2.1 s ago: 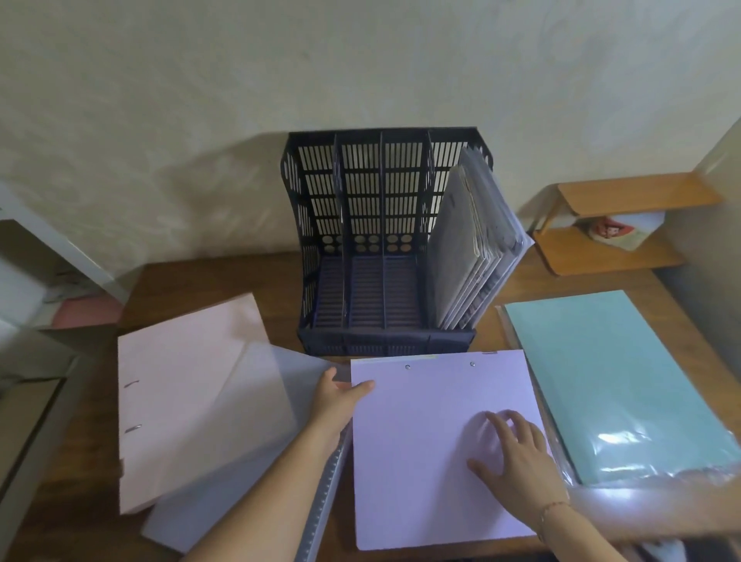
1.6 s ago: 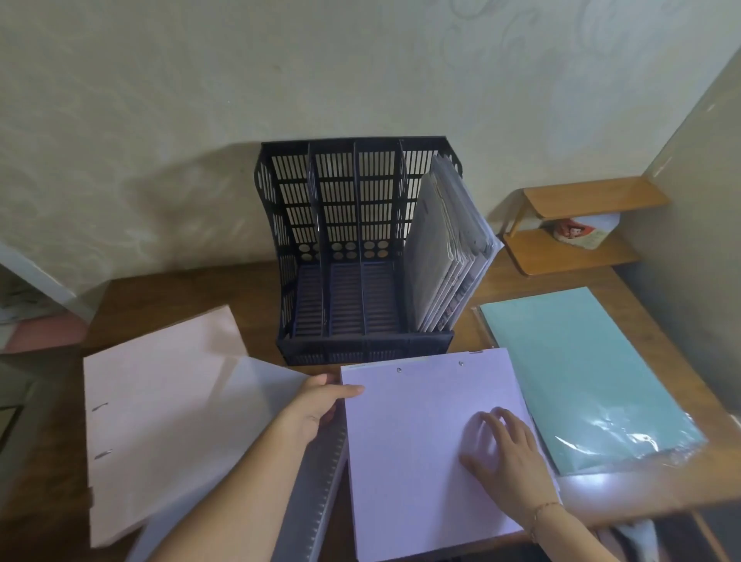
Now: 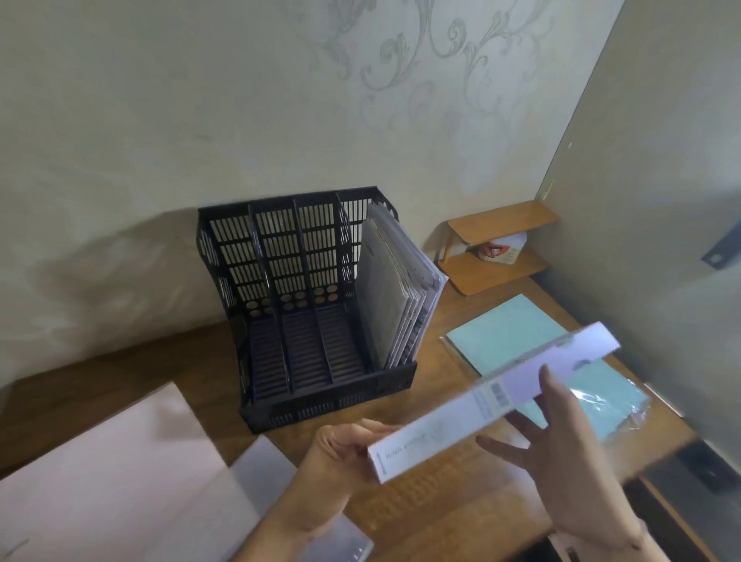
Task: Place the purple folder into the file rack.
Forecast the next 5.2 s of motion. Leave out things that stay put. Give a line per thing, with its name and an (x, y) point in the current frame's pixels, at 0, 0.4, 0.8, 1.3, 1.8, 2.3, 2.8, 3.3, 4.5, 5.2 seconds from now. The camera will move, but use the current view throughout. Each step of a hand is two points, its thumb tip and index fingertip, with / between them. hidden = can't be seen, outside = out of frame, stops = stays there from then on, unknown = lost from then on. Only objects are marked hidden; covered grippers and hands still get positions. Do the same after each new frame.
purple folder: (496, 401) (537, 367) (430, 283) (360, 255) (350, 247) (348, 249) (365, 258) (360, 265) (365, 288) (374, 277)
left hand: (401, 466)/(399, 436) (383, 472)/(408, 430) (359, 372)/(352, 322) (355, 348)/(345, 318) (367, 361)/(349, 323) (359, 368)/(347, 323) (367, 361)/(358, 339) (377, 354)/(351, 341) (373, 381)/(358, 362) (373, 373)/(362, 368)

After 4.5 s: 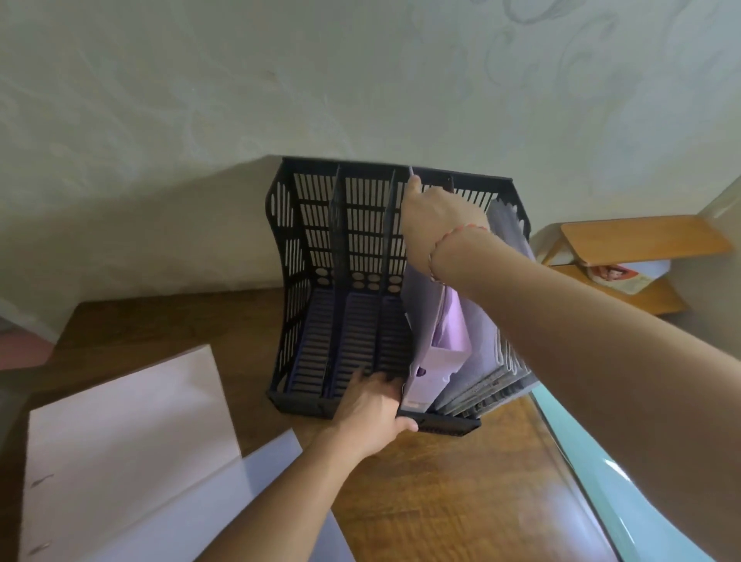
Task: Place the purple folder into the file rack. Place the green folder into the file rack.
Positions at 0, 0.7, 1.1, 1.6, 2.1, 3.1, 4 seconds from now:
purple folder: (435, 313) (451, 301) stops
green folder in plastic wrap: (614, 481) (614, 481) (614, 481) (614, 481) (614, 481) (666, 464) (665, 492)
left hand: (418, 416)/(404, 383) (420, 412)/(407, 397) (411, 410)/(409, 399) (408, 414)/(417, 404) (448, 438)/(432, 395) (614, 456)/(609, 452) (582, 458)/(567, 439)
right hand: (425, 231)/(427, 196) (566, 332)/(555, 324) (426, 421)/(440, 401) (425, 408)/(452, 420) (471, 431)/(483, 387) (703, 495)/(733, 465) outside

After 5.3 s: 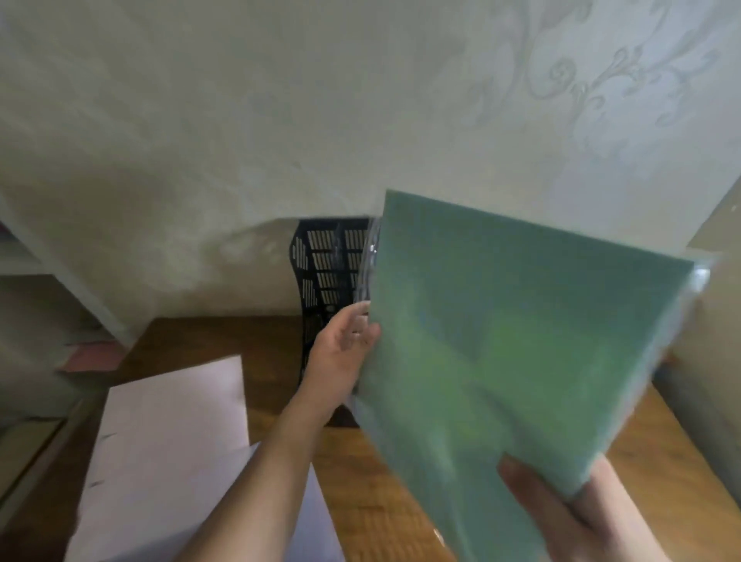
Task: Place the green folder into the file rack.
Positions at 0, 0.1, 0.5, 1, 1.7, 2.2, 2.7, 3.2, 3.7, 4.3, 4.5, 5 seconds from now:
green folder in plastic wrap: (509, 365) (450, 350) (385, 307) (393, 279) (383, 268) (378, 280) (370, 284) (376, 294) (387, 302) (382, 304) (382, 304) (375, 304)
left hand: (376, 326)/(379, 308) (371, 335)/(360, 307) (386, 394)/(390, 365) (392, 419)/(395, 395) (382, 395)/(380, 400) (385, 391)/(382, 384) (393, 391)/(386, 380) (392, 395)/(387, 387) (393, 398)/(386, 387) (401, 398)/(384, 401) (402, 430)/(382, 405) (391, 408)/(389, 400)

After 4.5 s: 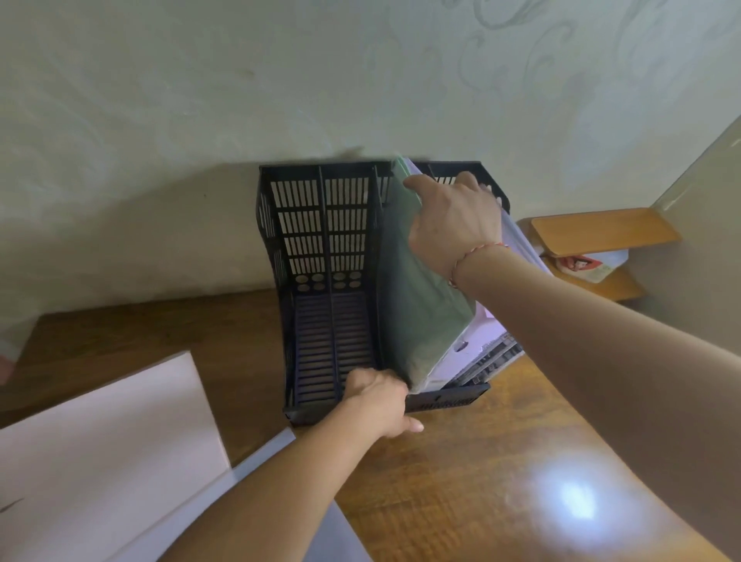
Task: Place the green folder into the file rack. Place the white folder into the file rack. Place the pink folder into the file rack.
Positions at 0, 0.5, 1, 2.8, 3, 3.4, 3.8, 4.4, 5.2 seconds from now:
translucent white folder: (232, 504) (232, 504) (232, 504) (294, 443) (311, 412) (467, 284) (385, 267) (385, 273) (392, 290)
left hand: (426, 420)/(392, 391) (413, 400)/(404, 387) (404, 395)/(402, 390) (157, 405)/(178, 417) (183, 358)/(200, 363) (380, 393)/(364, 317) (385, 421)/(366, 326) (381, 381)/(380, 332) (300, 415)/(300, 360)
right hand: (430, 217)/(410, 182) (405, 272)/(413, 228) (421, 283)/(431, 235) unknown

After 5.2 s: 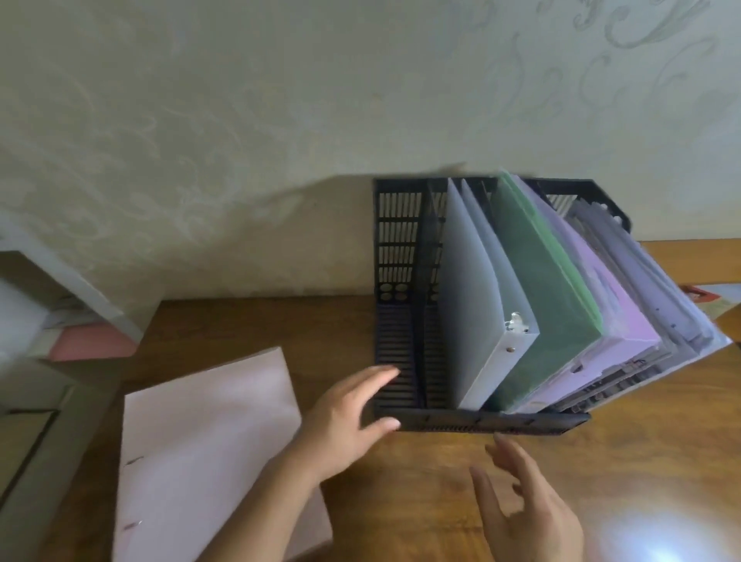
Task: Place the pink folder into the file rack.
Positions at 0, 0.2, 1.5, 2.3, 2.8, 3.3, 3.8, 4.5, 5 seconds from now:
pink folder: (214, 463) (214, 463) outside (502, 350) outside (555, 307) (538, 292) (492, 302) (506, 293)
left hand: (395, 418)/(396, 364) (233, 434)/(219, 406) (122, 480)/(73, 474) (405, 355)/(397, 343) unknown
right hand: (469, 469)/(489, 436) (352, 526)/(354, 479) outside/(26, 350) (463, 444)/(553, 377) (514, 413)/(711, 300) (533, 378)/(656, 212) (508, 324)/(589, 223) (509, 325)/(567, 245) (509, 323)/(573, 248)

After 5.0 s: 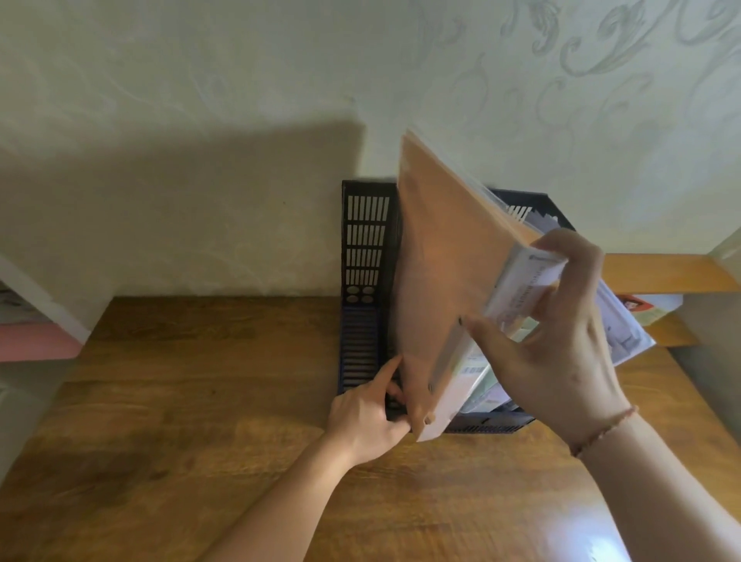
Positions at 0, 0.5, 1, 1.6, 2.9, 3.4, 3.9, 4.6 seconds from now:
pink folder: (461, 290) (461, 287) (465, 275) (458, 269) (457, 290) (454, 295) (448, 300) (443, 290)
left hand: (425, 412)/(400, 345) (415, 412)/(396, 346) (418, 409)/(403, 350) (418, 397)/(418, 354) (419, 409)/(408, 360) (424, 414)/(412, 356) (425, 415)/(411, 361) (424, 412)/(412, 369)
right hand: (467, 323)/(525, 252) (465, 337)/(528, 280) (465, 323)/(537, 269) (446, 331)/(503, 277) (440, 202)/(436, 183) (461, 208)/(444, 195) (444, 211)/(423, 197) (402, 302)/(427, 235)

